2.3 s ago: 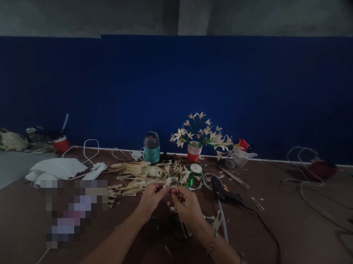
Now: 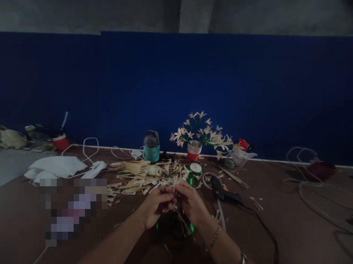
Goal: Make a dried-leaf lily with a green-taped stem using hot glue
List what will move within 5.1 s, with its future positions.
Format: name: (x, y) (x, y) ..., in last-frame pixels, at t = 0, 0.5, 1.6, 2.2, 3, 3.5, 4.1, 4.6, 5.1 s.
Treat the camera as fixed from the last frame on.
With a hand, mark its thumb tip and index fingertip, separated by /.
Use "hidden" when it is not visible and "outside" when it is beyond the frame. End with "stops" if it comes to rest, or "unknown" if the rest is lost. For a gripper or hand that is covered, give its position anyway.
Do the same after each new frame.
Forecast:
dried-leaf lily with green stem: (175, 185) (180, 178) (179, 180) (176, 182) (173, 179) (170, 191) (172, 193) stops
black-handled scissors: (174, 223) (174, 223) (174, 223) (174, 223) (172, 223) (181, 207) stops
left hand: (175, 196)/(173, 193) (170, 197)/(175, 190) (171, 192)/(174, 189) (163, 181)/(164, 177) (162, 180)/(164, 178) (169, 184)/(170, 188) (172, 192)/(171, 194) (170, 190)/(170, 196) (168, 190)/(168, 195)
right hand: (175, 187)/(179, 190) (182, 181)/(183, 187) unknown

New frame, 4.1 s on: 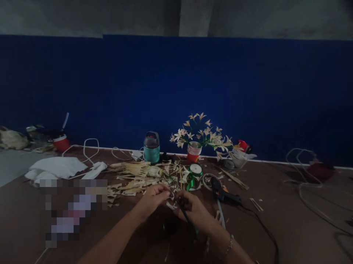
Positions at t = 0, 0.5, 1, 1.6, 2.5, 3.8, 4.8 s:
dried-leaf lily with green stem: (172, 194) (171, 195) (170, 196) (172, 191) (180, 194) (180, 193) (172, 193)
black-handled scissors: (181, 207) (180, 207) (179, 207) (169, 229) hidden hidden hidden
left hand: (172, 193)/(171, 194) (171, 190)/(170, 197) (168, 191)/(168, 196) (167, 186)/(172, 187) (182, 198)/(182, 211) (177, 198)/(176, 202) (166, 185)/(166, 186)
right hand: (175, 214)/(174, 203) (174, 212)/(170, 208) (175, 211)/(173, 212) (170, 243)/(167, 230) (187, 188)/(186, 194) (193, 186)/(194, 191) (175, 210)/(172, 208)

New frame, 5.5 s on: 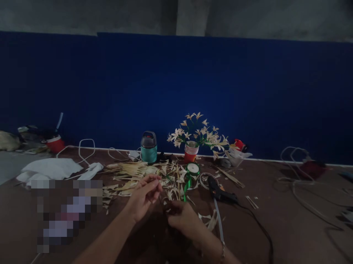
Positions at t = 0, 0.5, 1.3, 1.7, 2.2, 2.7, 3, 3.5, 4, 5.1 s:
dried-leaf lily with green stem: (165, 190) (168, 192) (169, 195) (169, 194) (169, 195) (168, 195) (166, 193) (161, 183) (169, 192) (171, 193)
black-handled scissors: (168, 211) (178, 202) (177, 203) (177, 202) (177, 203) (176, 204) (175, 206) (169, 231) (166, 239) (166, 239)
left hand: (160, 181)/(159, 181) (165, 185)/(164, 188) (168, 193)/(167, 194) (167, 192)/(167, 194) (167, 196)/(168, 197) (165, 195)/(167, 201) (163, 191)/(165, 194) (156, 177)/(155, 176) (168, 189)/(165, 189) (168, 190)/(168, 194)
right hand: (167, 220)/(162, 214) (172, 207)/(173, 195) (174, 210)/(173, 201) (174, 208)/(171, 200) (176, 208)/(173, 209) (176, 209)/(173, 209) (175, 209)/(173, 212) (170, 236)/(172, 233) (172, 203)/(170, 199) (175, 201)/(172, 204)

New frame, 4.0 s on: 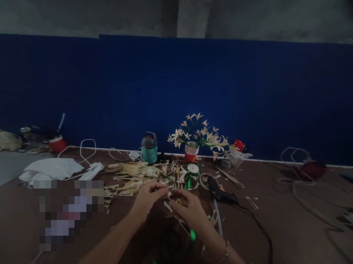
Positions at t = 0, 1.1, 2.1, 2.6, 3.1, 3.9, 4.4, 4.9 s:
dried-leaf lily with green stem: (169, 192) (171, 193) (165, 182) (165, 182) (162, 180) (166, 183) stops
thin dried-leaf strip: hidden hidden hidden hidden hidden (169, 192) (167, 199) (166, 197)
left hand: (168, 189)/(165, 189) (168, 190)/(168, 194) (158, 181)/(159, 179) (158, 180)/(158, 180) (155, 179)/(153, 177) (164, 185)/(165, 185) (164, 185)/(165, 187) (165, 186)/(166, 190)
right hand: (172, 203)/(170, 199) (175, 201)/(172, 204) (177, 200)/(173, 201) (178, 196)/(174, 198) (174, 194)/(171, 196) (170, 197)/(170, 197) (167, 210)/(166, 210) (167, 211)/(166, 210)

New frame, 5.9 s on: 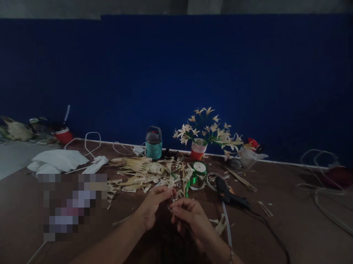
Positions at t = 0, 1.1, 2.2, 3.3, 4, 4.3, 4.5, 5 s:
dried-leaf lily with green stem: (172, 187) (177, 191) (178, 193) (180, 189) (189, 181) (192, 182) (191, 183) (189, 186)
left hand: (173, 190)/(172, 196) (177, 194)/(178, 198) (175, 191)/(176, 194) (184, 196)/(186, 204) (178, 186)/(178, 189) (190, 191)/(192, 196) (190, 196)/(190, 197) (190, 200)/(188, 201)
right hand: (173, 207)/(171, 209) (175, 201)/(179, 210) (175, 200)/(178, 207) (182, 195)/(184, 196) (196, 187)/(193, 186) (193, 189)/(191, 193) (192, 192)/(189, 193) (190, 196)/(190, 197)

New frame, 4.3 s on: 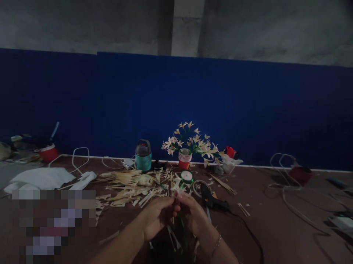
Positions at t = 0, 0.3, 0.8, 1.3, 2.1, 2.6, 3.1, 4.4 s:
dried-leaf lily with green stem: (177, 189) (176, 190) (174, 193) (174, 194) (173, 193) (170, 192) stops
black hot glue gun: (211, 199) (211, 199) (211, 199) (211, 199) (211, 199) (208, 197) hidden (184, 208)
left hand: (176, 198)/(178, 202) (175, 202)/(176, 204) (175, 206)/(173, 207) (174, 207)/(173, 207) (171, 198)/(170, 201) (168, 196)/(168, 200) (166, 196)/(165, 198) (167, 198)/(167, 202)

